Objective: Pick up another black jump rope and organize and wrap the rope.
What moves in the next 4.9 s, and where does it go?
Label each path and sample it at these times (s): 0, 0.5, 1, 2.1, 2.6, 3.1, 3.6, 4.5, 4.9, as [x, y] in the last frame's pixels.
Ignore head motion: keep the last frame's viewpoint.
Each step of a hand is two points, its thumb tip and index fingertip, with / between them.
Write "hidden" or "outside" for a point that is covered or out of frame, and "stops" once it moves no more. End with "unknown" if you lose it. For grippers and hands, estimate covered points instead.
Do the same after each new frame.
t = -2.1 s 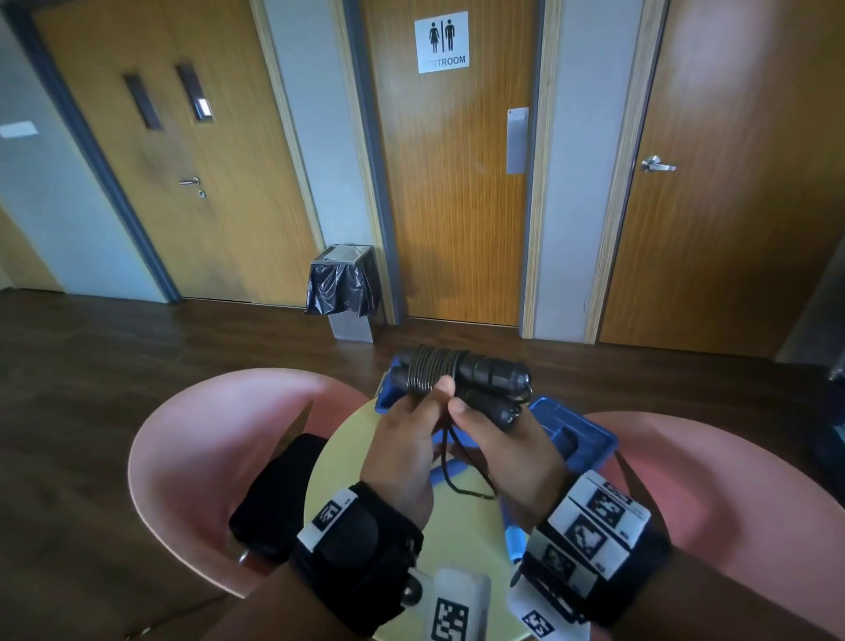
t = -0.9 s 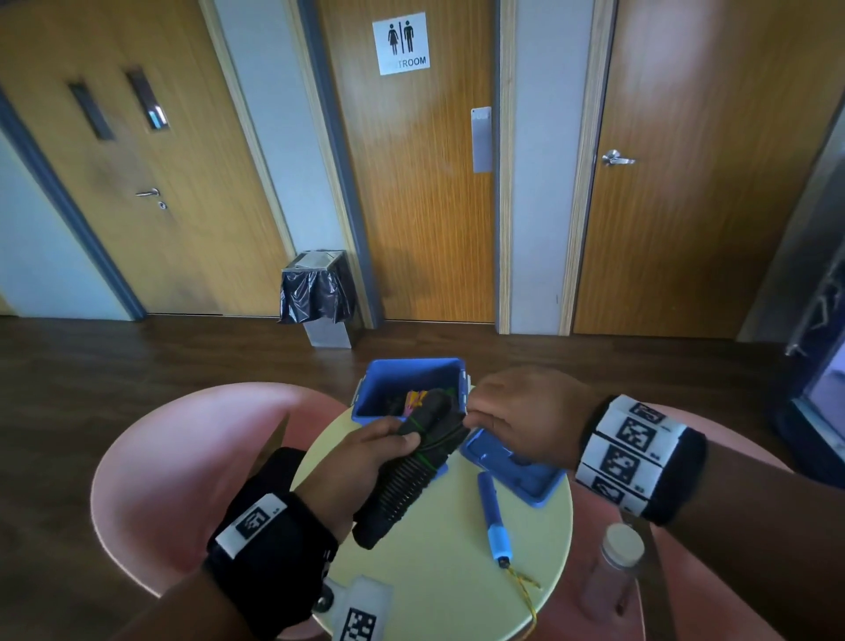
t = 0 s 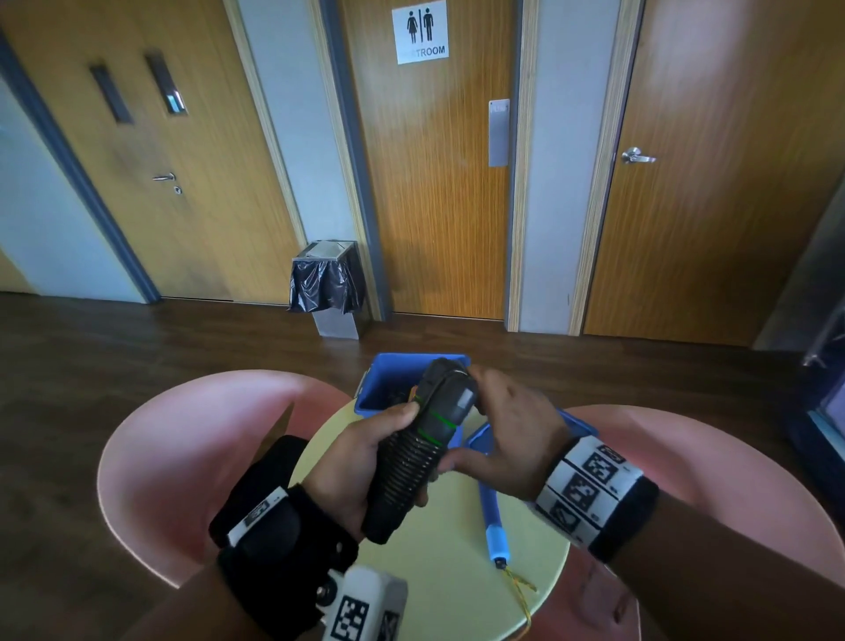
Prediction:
black jump rope with green rings: [417, 447] [414, 418] [396, 404] [364, 371] [243, 341] [192, 338] [204, 349] [206, 381] [214, 396]
left hand: [423, 408]/[443, 435] [406, 373]/[445, 403] [383, 366]/[419, 389] [367, 348]/[398, 359] [257, 313]/[267, 325] [216, 318]/[217, 329] [234, 358]/[214, 345] [226, 343]/[234, 383] [222, 374]/[245, 392]
right hand: [438, 468]/[449, 386] [431, 417]/[450, 418] [377, 482]/[408, 394] [367, 419]/[364, 382] [296, 397]/[293, 406] [230, 400]/[209, 397] [206, 406]/[205, 425] [195, 385]/[202, 383] [203, 402]/[248, 346]

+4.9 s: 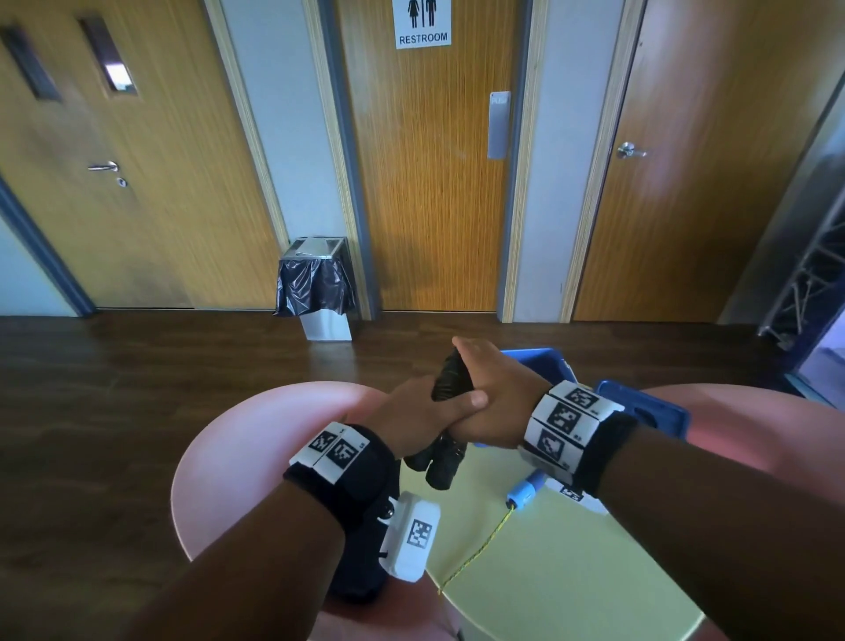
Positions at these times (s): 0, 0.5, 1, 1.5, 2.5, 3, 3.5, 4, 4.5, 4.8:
black jump rope with green rings: [446, 416] [462, 402] [453, 419] [453, 425] [609, 422] [679, 385] [751, 361] [787, 359] [830, 361] outside
left hand: [485, 390]/[472, 409] [466, 441]/[463, 382] [452, 456]/[444, 415] [451, 464]/[445, 415] [642, 473]/[628, 450] [712, 404]/[676, 384] [798, 400]/[756, 343] [819, 377]/[762, 346] outside/[807, 346] outside/[840, 348]
right hand: [447, 426]/[451, 355] [452, 394]/[476, 369] [453, 425]/[471, 399] [455, 429]/[474, 403] [619, 453]/[577, 392] [721, 406]/[732, 414] [787, 389]/[774, 396] outside outside outside

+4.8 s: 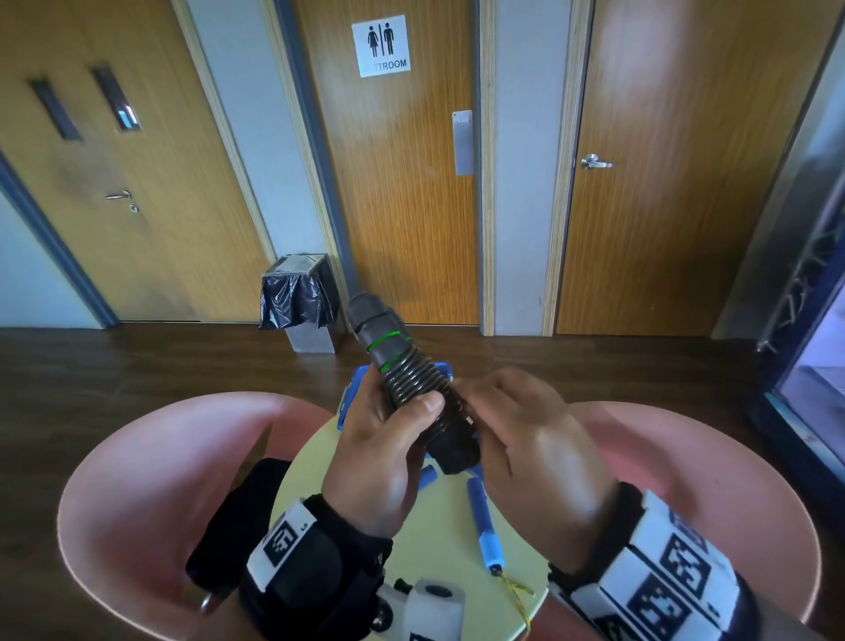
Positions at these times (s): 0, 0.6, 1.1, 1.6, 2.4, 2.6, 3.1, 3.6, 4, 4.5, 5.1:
black jump rope with green rings: [415, 382] [420, 386] [414, 371] [425, 380] [431, 373] [435, 374] [442, 378] [430, 382] [424, 390] [390, 401] [342, 377]
left hand: [441, 399]/[437, 369] [450, 421]/[441, 376] [438, 404]/[438, 358] [448, 406]/[451, 367] [431, 380]/[435, 328] [436, 382]/[428, 325] [460, 414]/[438, 332] [466, 420]/[429, 341] [452, 416]/[434, 366] [394, 409]/[389, 377] [295, 393]/[302, 348]
right hand: [494, 409]/[455, 396] [499, 448]/[478, 448] [456, 392]/[477, 409] [464, 386]/[477, 413] [460, 384]/[420, 380] [460, 383]/[424, 362] [462, 391]/[437, 368] [455, 387]/[426, 371] [441, 405]/[406, 396] [390, 405]/[367, 401] [275, 415]/[267, 405]

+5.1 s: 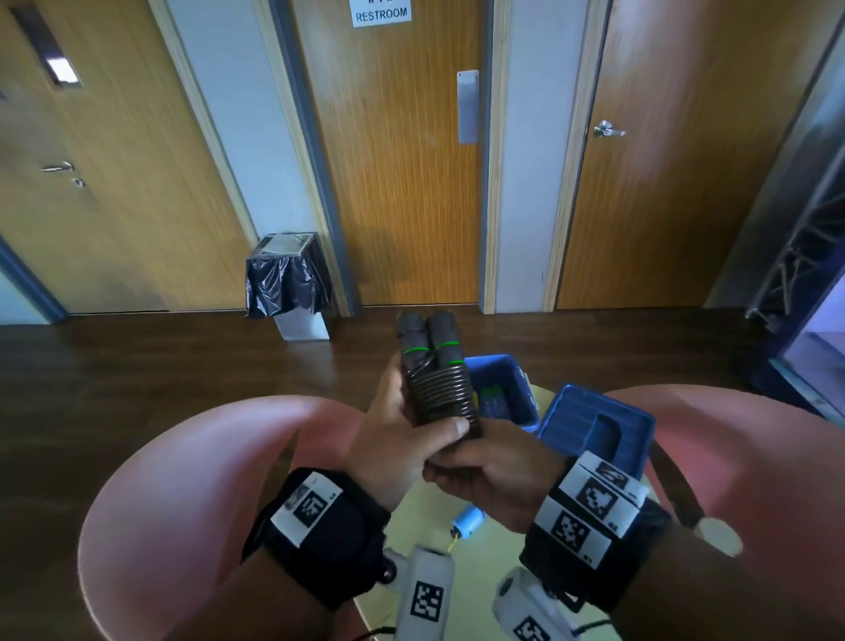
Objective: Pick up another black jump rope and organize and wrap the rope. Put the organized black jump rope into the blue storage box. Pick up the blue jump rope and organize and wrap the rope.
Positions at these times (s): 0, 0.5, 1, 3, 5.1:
black jump rope with green rings: [438, 386] [439, 366] [467, 377] [441, 406] [441, 406]
left hand: [465, 429]/[443, 365] [446, 372]/[386, 313] [499, 365]/[462, 323] unknown
right hand: [427, 456]/[417, 443] [428, 425]/[421, 422] [485, 406]/[489, 410] unknown

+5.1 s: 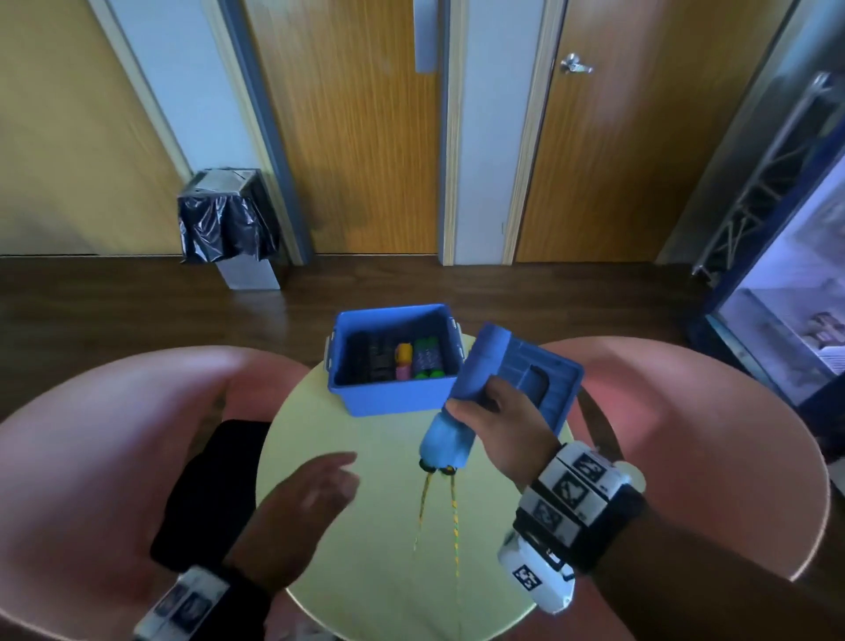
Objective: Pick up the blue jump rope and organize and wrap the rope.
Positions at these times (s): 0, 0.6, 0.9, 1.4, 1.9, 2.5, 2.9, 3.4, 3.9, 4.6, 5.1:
blue jump rope with yellow cord: hidden [509, 432] [468, 452] [356, 413] [496, 361] [586, 396] [599, 384] [570, 484] [591, 490] [595, 346] [584, 373]

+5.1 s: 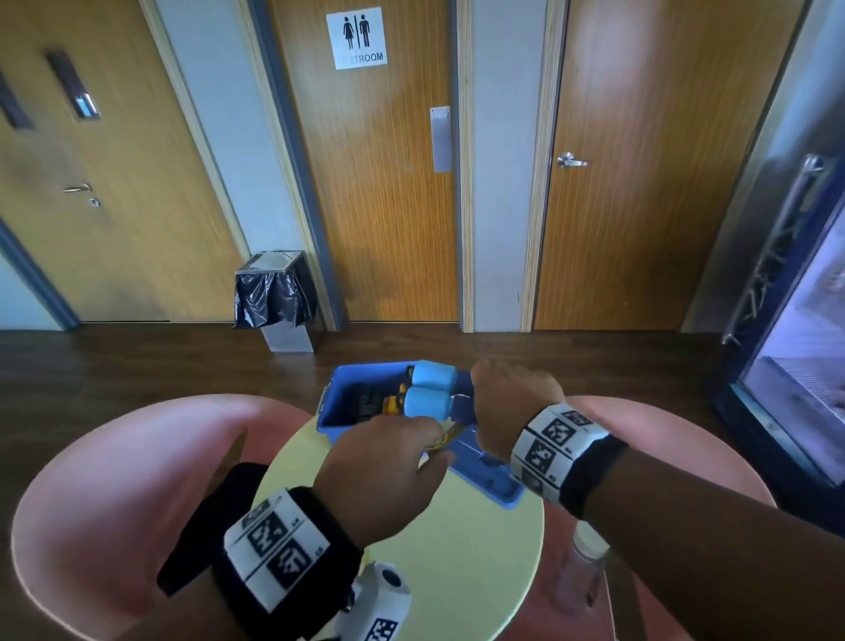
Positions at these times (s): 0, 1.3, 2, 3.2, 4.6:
blue jump rope with yellow cord: [456, 397] [416, 411] [434, 383] [426, 456] [343, 401]
left hand: [451, 451]/[420, 464] [421, 409]/[428, 405] [434, 434]/[447, 464] [425, 438]/[404, 446] [368, 424]/[364, 445]
right hand: [484, 416]/[480, 386] [432, 434]/[435, 397] [458, 397]/[460, 373] [470, 461]/[460, 434] [374, 415]/[383, 377]

